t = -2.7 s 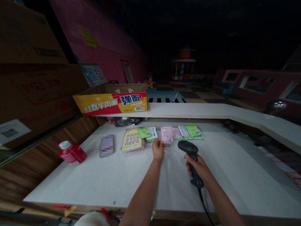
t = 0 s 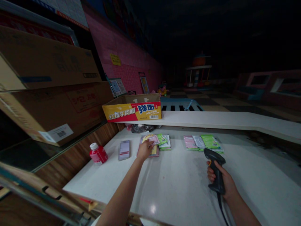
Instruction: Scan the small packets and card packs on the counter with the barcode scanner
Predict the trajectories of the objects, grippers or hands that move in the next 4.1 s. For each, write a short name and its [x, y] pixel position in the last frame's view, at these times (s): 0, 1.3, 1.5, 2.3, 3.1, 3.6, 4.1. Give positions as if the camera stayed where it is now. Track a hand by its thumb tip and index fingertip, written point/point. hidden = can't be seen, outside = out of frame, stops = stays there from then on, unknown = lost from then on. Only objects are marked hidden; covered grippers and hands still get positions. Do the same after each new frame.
black barcode scanner: [217, 169] [222, 167] [222, 167] [209, 178] [216, 175] [218, 165] [218, 165]
silver-white packet: [198, 142] [200, 138] [194, 139] [186, 149] [186, 149] [185, 149] [152, 135]
left hand: [153, 145]/[154, 142] [197, 143]/[193, 141] [191, 143]/[189, 142] [178, 148]/[180, 150] [179, 148]/[180, 150] [179, 148]/[179, 150] [148, 139]/[148, 139]
right hand: [213, 162]/[209, 164] [220, 157]/[214, 160] [220, 158]/[214, 161] [198, 178]/[201, 178] [206, 166]/[208, 170] [214, 159]/[211, 159] [215, 159]/[211, 160]

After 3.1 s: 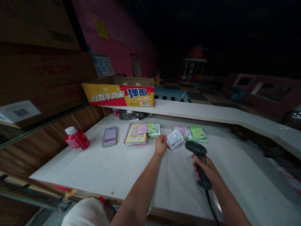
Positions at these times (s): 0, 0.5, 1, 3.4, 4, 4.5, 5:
black barcode scanner: [200, 163] [203, 154] [203, 155] [203, 152] [198, 159] [199, 162] [201, 154]
silver-white packet: [174, 139] [174, 139] [141, 123] [136, 128] stops
pink packet: [180, 131] [180, 131] [180, 131] [171, 133] stops
left hand: [168, 137]/[168, 139] [168, 138]/[168, 139] [136, 127]/[136, 127] [170, 136]/[166, 139] stops
right hand: [192, 155]/[194, 158] [201, 149]/[197, 149] [201, 149]/[197, 149] [201, 146]/[196, 147] [190, 153]/[190, 153] [191, 156]/[193, 161] [199, 146]/[195, 147]

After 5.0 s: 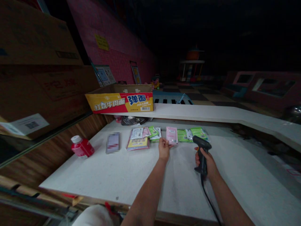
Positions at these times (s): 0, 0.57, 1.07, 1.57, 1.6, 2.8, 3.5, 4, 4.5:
black barcode scanner: [202, 154] [202, 154] [202, 156] [202, 155] [202, 154] [203, 153] [201, 155] [199, 167] [200, 159]
pink packet: [172, 135] [144, 126] [139, 133] stops
green packet: [182, 135] [182, 135] [182, 135] [182, 135] [182, 135] [179, 133] [170, 136] stops
left hand: [169, 138]/[166, 141] [141, 131]/[138, 133] [134, 136]/[134, 136] [141, 139]/[142, 134] [141, 139]/[142, 134] [178, 137]/[176, 138] [170, 142]/[167, 140] stops
right hand: [200, 147]/[196, 148] [199, 149]/[196, 150] [199, 150]/[196, 150] [199, 149]/[196, 150] [199, 149]/[196, 150] [201, 145]/[198, 147] [196, 148]/[194, 149] [190, 163]/[192, 167] [193, 152]/[193, 154]

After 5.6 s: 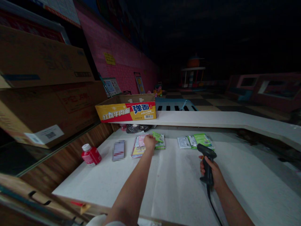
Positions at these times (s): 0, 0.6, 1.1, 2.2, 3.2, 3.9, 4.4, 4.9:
black barcode scanner: [207, 163] [207, 164] [207, 161] [207, 161] [204, 171] [205, 160] [206, 162] [206, 163]
silver-white packet: [183, 143] [183, 143] [183, 143] hidden [178, 146] [178, 146] [179, 149] [148, 137]
left hand: [154, 135]/[153, 135] [160, 145]/[162, 141] [169, 143]/[172, 140] unknown
right hand: [204, 156]/[200, 157] [203, 156]/[200, 157] [204, 155]/[201, 156] [204, 154]/[201, 156] [195, 172]/[199, 174] [201, 155]/[199, 156] [203, 156]/[201, 158] [203, 156]/[201, 158]

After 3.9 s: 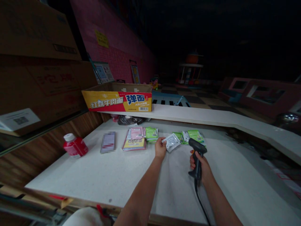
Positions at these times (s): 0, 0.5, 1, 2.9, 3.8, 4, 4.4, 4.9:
black barcode scanner: [198, 157] [199, 158] [198, 159] [198, 156] [194, 163] [193, 166] [195, 166] [195, 159]
silver-white packet: [172, 142] [172, 144] [141, 131] [144, 132] stops
green packet: [179, 137] [179, 137] [179, 137] hidden [169, 137] [168, 137] [168, 137] [169, 140]
left hand: [167, 140]/[166, 140] [166, 143]/[164, 144] [141, 130]/[140, 133] unknown
right hand: [195, 151]/[192, 153] [196, 153]/[193, 154] [196, 153]/[193, 154] [197, 149]/[193, 152] [185, 157]/[186, 159] [185, 160]/[187, 163] [186, 159]/[188, 164] [192, 151]/[190, 153]

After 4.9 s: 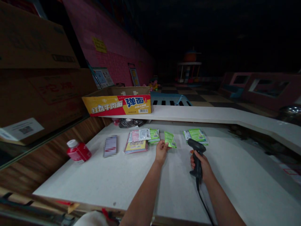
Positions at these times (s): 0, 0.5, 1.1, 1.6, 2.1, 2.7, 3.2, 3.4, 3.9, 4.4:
black barcode scanner: [197, 158] [199, 158] [199, 158] [199, 158] [203, 157] [210, 158] [210, 156] [210, 156] [205, 158] [199, 164]
green packet: [170, 140] [158, 134] [136, 135] stops
green packet: [197, 135] [197, 135] [197, 135] [197, 135] [197, 135] [197, 135] [194, 132] [192, 130] [172, 140] [169, 139]
left hand: [169, 143]/[167, 144] [157, 139]/[153, 142] [132, 138]/[131, 136] [139, 140]/[141, 135] [170, 142]/[172, 139] [189, 135]/[188, 135] [192, 135]/[190, 134] [189, 132]/[189, 133] [170, 141]/[167, 144] [167, 141]/[165, 144]
right hand: [193, 150]/[192, 152] [196, 152]/[193, 153] [196, 152]/[193, 153] [196, 152]/[193, 153] [201, 150]/[198, 151] [209, 148]/[207, 151] [209, 147]/[206, 151] [207, 148]/[206, 152] [202, 150]/[202, 154] [189, 158]/[192, 162]

